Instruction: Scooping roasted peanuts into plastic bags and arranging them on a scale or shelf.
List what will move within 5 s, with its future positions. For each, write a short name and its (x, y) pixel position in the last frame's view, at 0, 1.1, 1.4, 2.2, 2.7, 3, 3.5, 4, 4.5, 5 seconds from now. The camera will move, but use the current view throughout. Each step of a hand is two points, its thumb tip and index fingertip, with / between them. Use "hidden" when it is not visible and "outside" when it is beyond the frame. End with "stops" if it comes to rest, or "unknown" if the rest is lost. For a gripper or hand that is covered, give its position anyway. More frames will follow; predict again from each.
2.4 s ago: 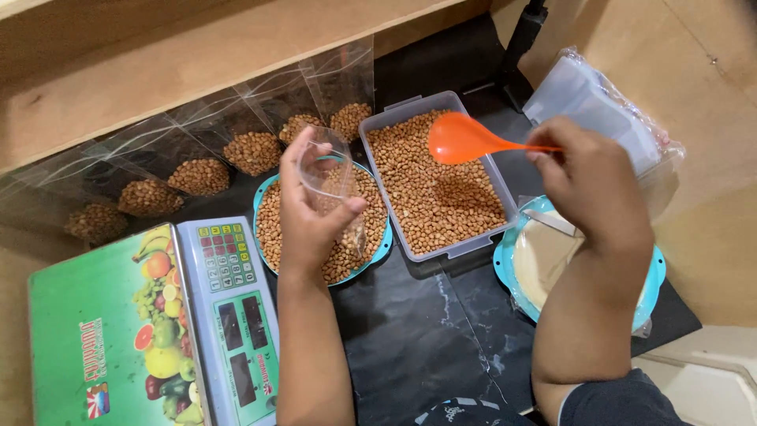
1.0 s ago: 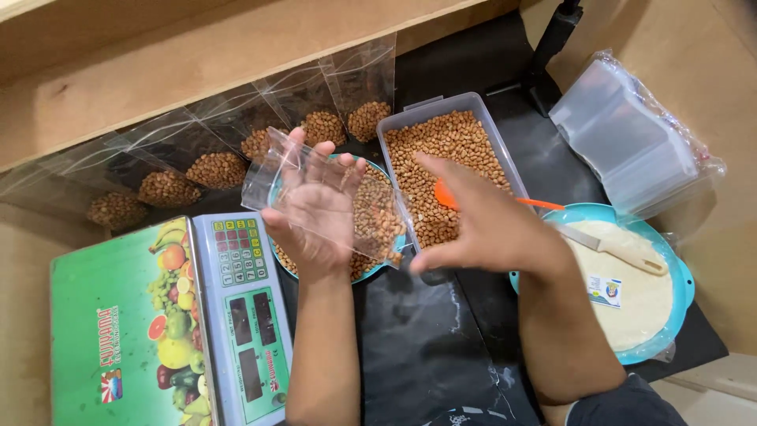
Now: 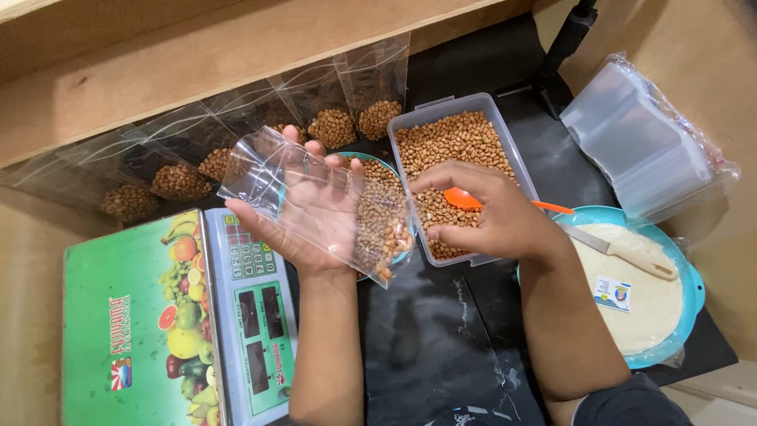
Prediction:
orange plastic spoon: (468, 199) (468, 199) (468, 199) (468, 199) (468, 199) (468, 199) (468, 199) (497, 169) (503, 167) (471, 178)
clear plastic bag: (319, 207) (319, 209) (332, 214) (385, 198) (395, 232) (409, 232) (391, 183) (378, 181) stops
left hand: (224, 208)/(290, 130) (237, 237)/(283, 133) (274, 243)/(307, 135) (426, 233)/(364, 148) (461, 262)/(367, 207) (472, 271)/(379, 221) (432, 205)/(371, 139) (398, 200)/(361, 132) (401, 208)/(367, 140) (394, 210)/(361, 141)
right hand: (431, 237)/(415, 186) (429, 245)/(406, 172) (409, 254)/(392, 190) (506, 200)/(512, 167) (514, 167)/(523, 138) (471, 183)/(471, 145) (516, 185)/(512, 158) (526, 188)/(515, 174) (527, 180)/(522, 171) (491, 191)/(494, 191)

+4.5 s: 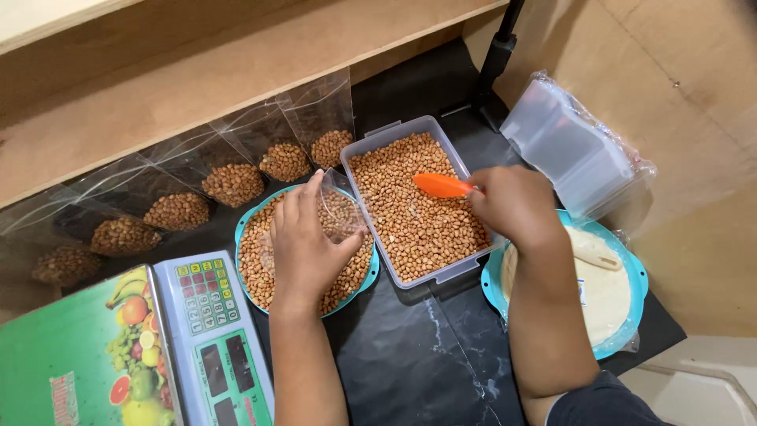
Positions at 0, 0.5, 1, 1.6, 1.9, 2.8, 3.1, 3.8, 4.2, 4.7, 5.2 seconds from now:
orange plastic spoon: (447, 186) (421, 198) (427, 190) (444, 188) (457, 190) (466, 188) (464, 186) (447, 175) (423, 172) (439, 152) (438, 156)
clear plastic bag: (335, 213) (333, 211) (334, 211) (378, 216) (395, 219) (400, 218) (400, 216) (393, 211) (387, 203) (327, 229) (306, 235)
left hand: (361, 233)/(318, 170) (354, 235)/(312, 173) (357, 235)/(314, 172) (399, 246)/(355, 178) (422, 245)/(374, 174) (432, 237)/(377, 168) (434, 233)/(375, 167) (431, 230)/(369, 164) (425, 227)/(361, 160) (301, 229)/(300, 164) (254, 256)/(274, 163)
right hand: (476, 192)/(471, 184) (445, 205)/(449, 205) (458, 196)/(457, 193) (477, 190)/(475, 181) (475, 198)/(473, 190) (473, 201)/(475, 184) (472, 197)/(475, 183) (471, 187)/(478, 173) (469, 182)/(475, 165) (491, 165)/(503, 145) (487, 166)/(500, 153)

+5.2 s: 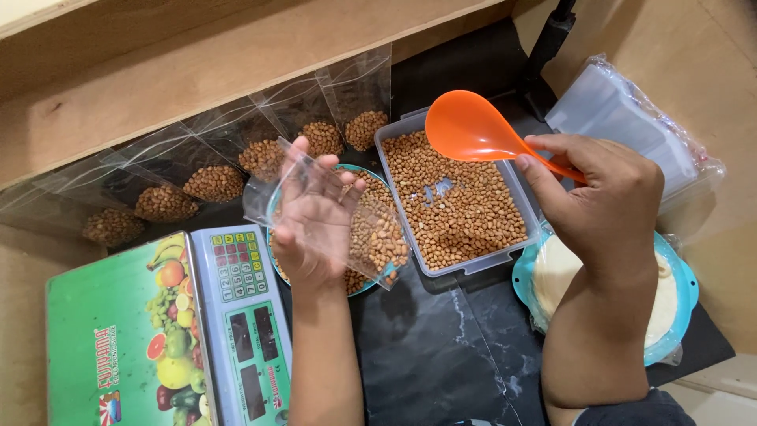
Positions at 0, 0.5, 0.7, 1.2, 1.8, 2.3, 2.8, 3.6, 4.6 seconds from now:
orange plastic spoon: (485, 133) (477, 167) (489, 180) (482, 191) (466, 198) (460, 195) (446, 198) (474, 166) (494, 140)
clear plastic bag: (331, 215) (327, 211) (328, 206) (342, 205) (321, 214) (330, 210) (361, 191) (360, 190) (396, 201)
left hand: (280, 233)/(303, 142) (302, 239)/(293, 147) (335, 223)/(297, 147) (351, 200)/(305, 145) (243, 197)/(296, 152) (281, 199)/(286, 149) (404, 214)/(323, 142) (410, 209)/(326, 146) (433, 221)/(372, 148)
right hand: (524, 156)/(539, 143) (518, 175)/(519, 162) (525, 189)/(526, 181) (518, 202)/(511, 191) (504, 202)/(495, 193) (494, 195)/(488, 191) (471, 200)/(470, 198) (511, 175)/(507, 169) (542, 158)/(536, 147)

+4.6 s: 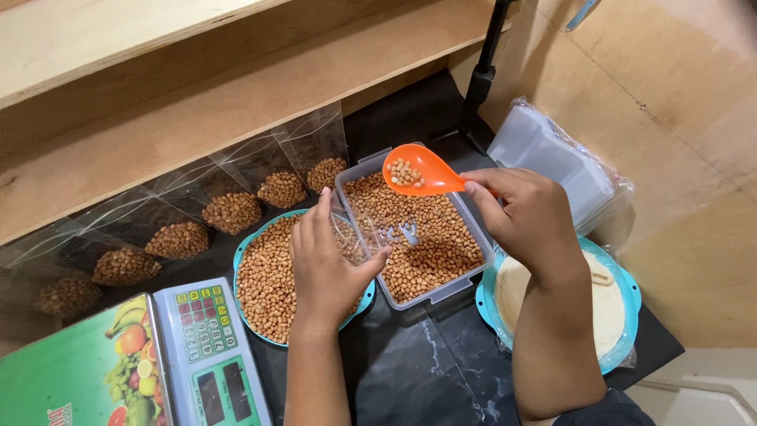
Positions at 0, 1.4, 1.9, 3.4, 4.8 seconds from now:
orange plastic spoon: (431, 173) (444, 195) (435, 207) (437, 207) (407, 231)
clear plastic bag: (351, 235) (349, 234) (330, 233) stops
left hand: (389, 251)/(323, 189) (387, 249)/(320, 189) (371, 244)/(302, 188) stops
right hand: (473, 185)/(467, 176) (476, 203)/(474, 190) (462, 212)/(460, 202) (467, 217)/(463, 204) (434, 231)/(430, 225)

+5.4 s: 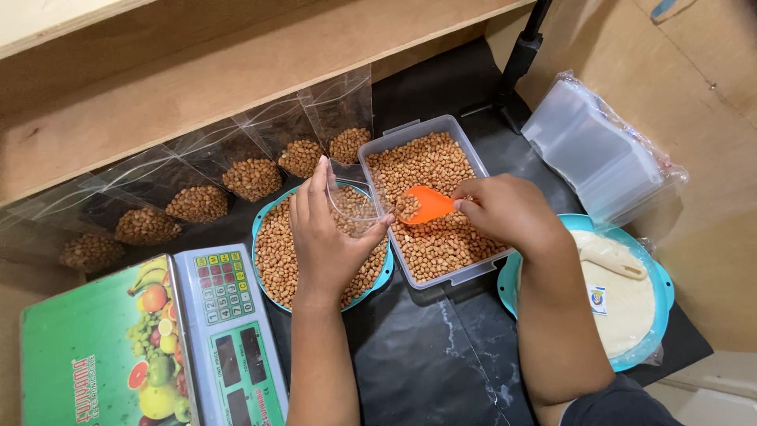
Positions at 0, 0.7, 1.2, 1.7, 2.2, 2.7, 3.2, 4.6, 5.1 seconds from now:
orange plastic spoon: (429, 205) (460, 160) (438, 176) (433, 180) (439, 176) (447, 169) (461, 177) (443, 229) (496, 191)
clear plastic bag: (354, 204) (377, 210) (392, 210) (393, 207) (391, 206) (387, 206) (360, 204) (353, 203) (352, 203)
left hand: (392, 220)/(323, 158) (409, 229)/(353, 163) (422, 236)/(367, 164) (425, 232)/(366, 162) (422, 230)/(363, 161) (420, 229)/(361, 162) (398, 220)/(332, 159) (391, 219)/(323, 159) (390, 220)/(324, 159)
right hand: (462, 205)/(457, 199) (501, 175)/(497, 163) (478, 188)/(476, 177) (474, 193)/(475, 177) (478, 194)/(478, 178) (487, 186)/(488, 169) (495, 185)/(495, 171) (477, 229)/(466, 215) (529, 205)/(527, 190)

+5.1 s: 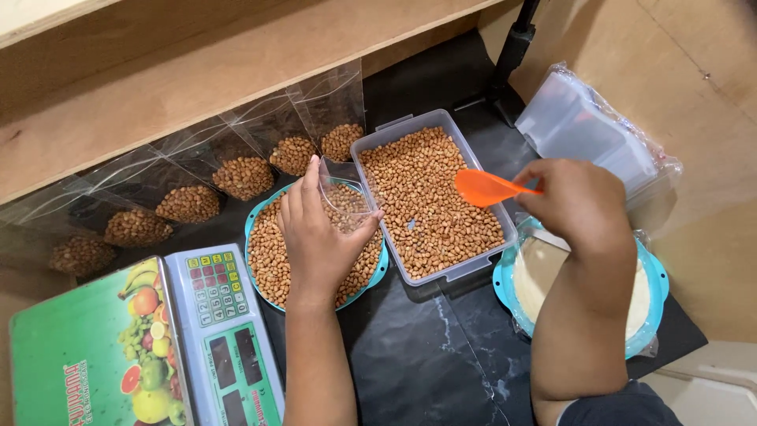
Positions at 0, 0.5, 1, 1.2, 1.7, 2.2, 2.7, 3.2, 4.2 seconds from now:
orange plastic spoon: (490, 187) (444, 206) (429, 211) (426, 206) (444, 167) (430, 159) (409, 171) (406, 173) (461, 180)
clear plastic bag: (344, 201) (344, 204) (346, 204) (346, 204) (353, 206) stops
left hand: (383, 218)/(314, 157) (382, 218)/(314, 158) (381, 219)/(314, 158) (381, 219)/(315, 158) (390, 224)/(326, 159) (398, 228)/(338, 160) stops
right hand: (522, 201)/(521, 186) (476, 207)/(472, 202) (457, 210)/(454, 206) (462, 206)/(458, 197) (483, 175)/(481, 169) (475, 171)/(471, 158) (448, 183)/(450, 171) (444, 189)/(444, 173) (491, 190)/(490, 175)

